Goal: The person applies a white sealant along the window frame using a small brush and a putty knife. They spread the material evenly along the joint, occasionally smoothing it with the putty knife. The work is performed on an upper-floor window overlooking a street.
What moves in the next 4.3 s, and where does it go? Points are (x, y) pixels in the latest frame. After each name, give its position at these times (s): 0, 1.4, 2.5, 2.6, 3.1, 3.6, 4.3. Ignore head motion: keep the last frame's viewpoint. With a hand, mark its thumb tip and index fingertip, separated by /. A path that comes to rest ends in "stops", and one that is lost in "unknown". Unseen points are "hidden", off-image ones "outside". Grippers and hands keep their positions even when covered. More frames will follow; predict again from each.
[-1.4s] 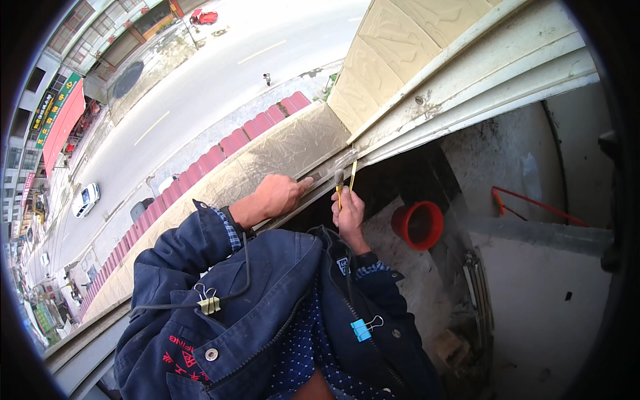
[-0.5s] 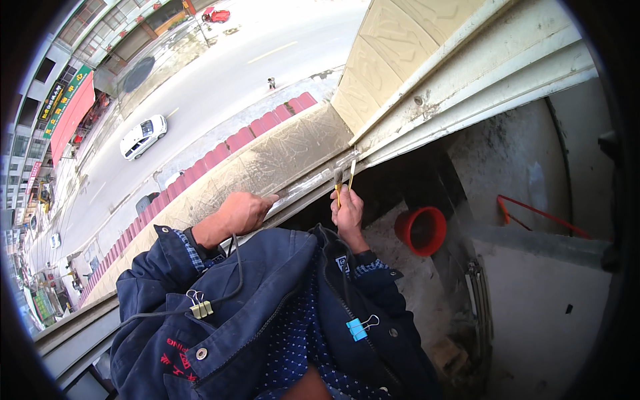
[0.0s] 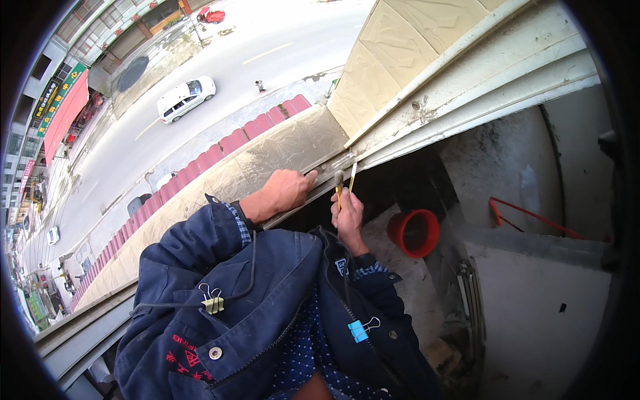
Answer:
metal putty knife: (319, 171) (327, 165) (341, 155) (341, 155) (343, 154) (342, 158) (351, 189)
yellow-handled paintbrush: (339, 187) (341, 193) (343, 194) (343, 194) (344, 196) (344, 197) (352, 210)
thin gold-handled brush: (352, 178) (355, 183) (357, 186) (357, 186) (358, 188) (359, 189) (367, 204)
left hand: (300, 191)/(310, 173) (307, 185)/(320, 166) (327, 177)/(340, 156) (328, 177)/(339, 156) (330, 177)/(340, 156) (324, 180)/(338, 159) (340, 195)/(343, 191)
right hand: (346, 187)/(334, 199) (349, 193)/(336, 204) (351, 194)/(338, 206) (350, 195)/(337, 206) (351, 197)/(338, 207) (352, 198)/(338, 209) (358, 210)/(344, 218)

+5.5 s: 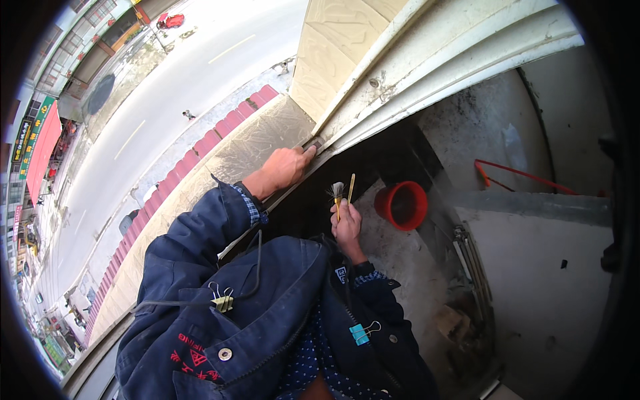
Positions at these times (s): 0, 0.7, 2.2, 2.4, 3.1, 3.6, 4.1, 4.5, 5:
metal putty knife: (313, 145) (313, 143) (286, 166) (302, 155) (319, 139) (317, 169) (304, 158) (313, 144) (320, 138)
yellow-handled paintbrush: (338, 199) (340, 196) (336, 193) (337, 191) (346, 194) (344, 193) (346, 192) stops
thin gold-handled brush: (351, 189) (353, 186) (349, 182) (349, 181) (359, 184) (357, 184) (358, 182) stops
left hand: (300, 166)/(314, 147) (299, 165)/(312, 144) (272, 185)/(281, 170) (287, 176)/(298, 158) (304, 163)/(315, 141) (294, 191)/(311, 171) (290, 176)/(301, 161) (299, 164)/(309, 146) (308, 158)/(317, 140)
right hand: (345, 198)/(333, 209) (348, 195)/(336, 207) (343, 192)/(333, 204) (344, 191)/(333, 202) (353, 193)/(342, 204) (351, 193)/(340, 204) (353, 191)/(342, 202) (353, 188)/(342, 199) (354, 186)/(344, 197)

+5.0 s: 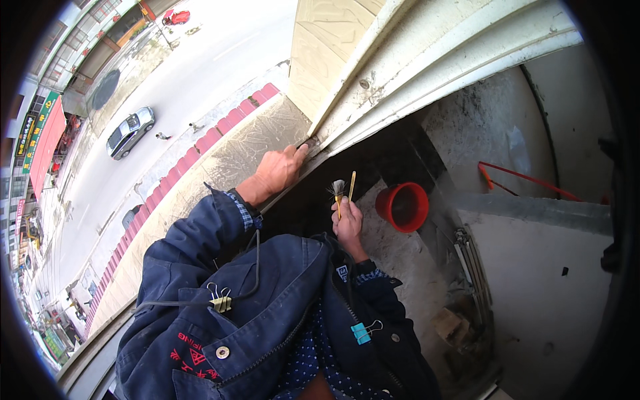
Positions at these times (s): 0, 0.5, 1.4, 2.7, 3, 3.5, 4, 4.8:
metal putty knife: (309, 144) (307, 149) (293, 162) (245, 219) (215, 260) (176, 291) (189, 301) (195, 325)
yellow-handled paintbrush: (338, 197) (340, 198) (336, 197) (268, 196) (254, 214) (221, 224) (186, 284) (204, 310)
thin gold-handled brush: (352, 187) (352, 187) (349, 188) (271, 181) (252, 196) (215, 206) (174, 271) (191, 310)
left hand: (295, 165)/(305, 146) (292, 174)/(303, 153) (279, 178)/(289, 165) (245, 239)/(242, 229) (220, 271)/(212, 261) (178, 299)/(174, 293) (189, 303)/(191, 296) (192, 316)/(202, 322)
right hand: (345, 196)/(334, 208) (346, 197)/(335, 208) (343, 197)/(332, 208) (271, 191)/(272, 206) (254, 207)/(259, 222) (220, 219)/(227, 231) (183, 281)/(198, 285) (200, 308)/(204, 302)

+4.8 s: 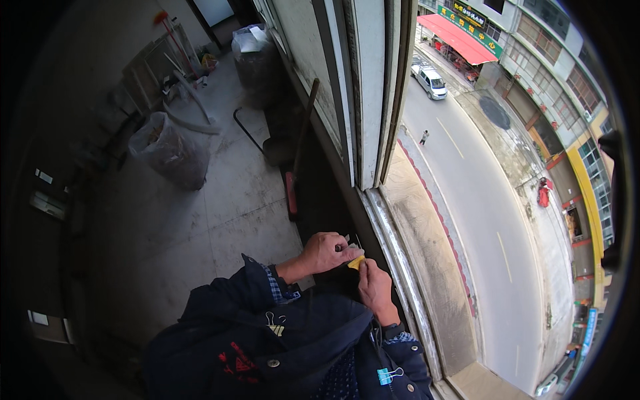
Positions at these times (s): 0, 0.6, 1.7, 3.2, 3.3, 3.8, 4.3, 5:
metal putty knife: (345, 244) hidden (359, 246) (339, 229) (329, 222) hidden hidden hidden
yellow-handled paintbrush: (356, 261) (347, 254) (350, 248) (335, 237) (326, 228) (319, 242) (317, 246) (325, 254)
thin gold-handled brush: (359, 246) (360, 243) hidden (346, 266) (359, 257) (385, 213) (376, 204) (379, 209)
left hand: (361, 253)/(342, 250) (354, 256)/(346, 257) (348, 239)/(344, 255) (337, 229)/(328, 235) (326, 221)/(318, 229) (320, 234)/(311, 242) (319, 238)/(309, 247) (327, 247)/(317, 256)
right hand: (361, 261)/(362, 263) (358, 260)/(350, 268) (339, 268)/(342, 262) (366, 276)/(362, 278) (376, 270)/(372, 274) (393, 226)/(385, 231) (383, 214)/(377, 217) (388, 217)/(381, 222)

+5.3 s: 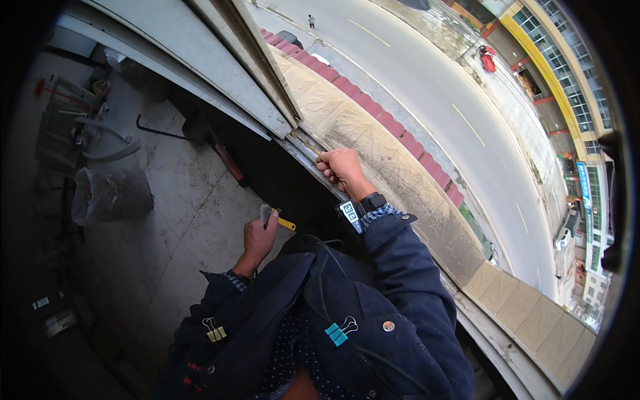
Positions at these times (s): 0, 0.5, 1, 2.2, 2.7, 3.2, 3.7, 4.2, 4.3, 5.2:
yellow-handled paintbrush: (278, 220) (282, 220) (282, 220) (280, 217) (282, 217) (283, 219) (283, 219) (281, 199) stops
thin gold-handled brush: (309, 147) (319, 156) (317, 154) (310, 144) (322, 150) (310, 145) (313, 148) (304, 174) (289, 182) (266, 198)
left hand: (275, 212)/(271, 226) (280, 212)/(275, 224) (279, 212)/(275, 224) (278, 209)/(272, 220) (280, 208)/(273, 220) (281, 211)/(274, 223) (282, 211)/(276, 222) (274, 191)/(274, 212) (274, 188)/(276, 208) (287, 201)/(289, 220)
right hand: (323, 154)/(319, 162) (333, 169)/(330, 172) (328, 162)/(326, 166) (323, 154)/(324, 156) (338, 160)/(339, 161) (320, 150)/(323, 157) (322, 149)/(323, 154) (321, 183)/(322, 188) (307, 193)/(309, 197) (293, 218)/(298, 216)

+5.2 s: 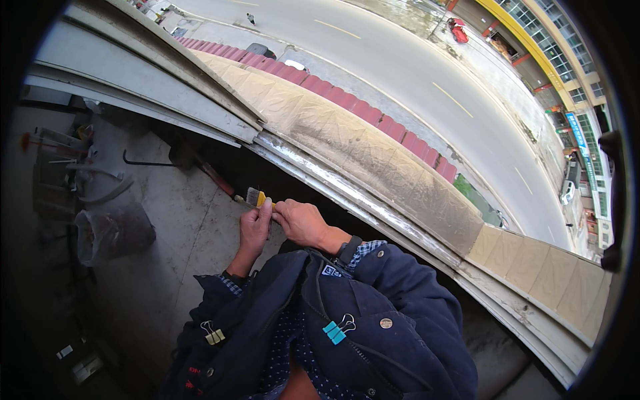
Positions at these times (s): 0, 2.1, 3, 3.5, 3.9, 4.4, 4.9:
yellow-handled paintbrush: (260, 200) (247, 147) (251, 147) (255, 148) (277, 140) (281, 137) (277, 130)
thin gold-handled brush: (245, 202) (242, 218) stops
left hand: (265, 200)/(271, 219) (254, 213)/(264, 228) stops
right hand: (273, 216)/(279, 214) (250, 163)/(252, 158) (256, 155)/(257, 154) (258, 158)/(261, 157) (277, 138)/(280, 142) (281, 131)/(283, 134) (280, 124)/(277, 129)

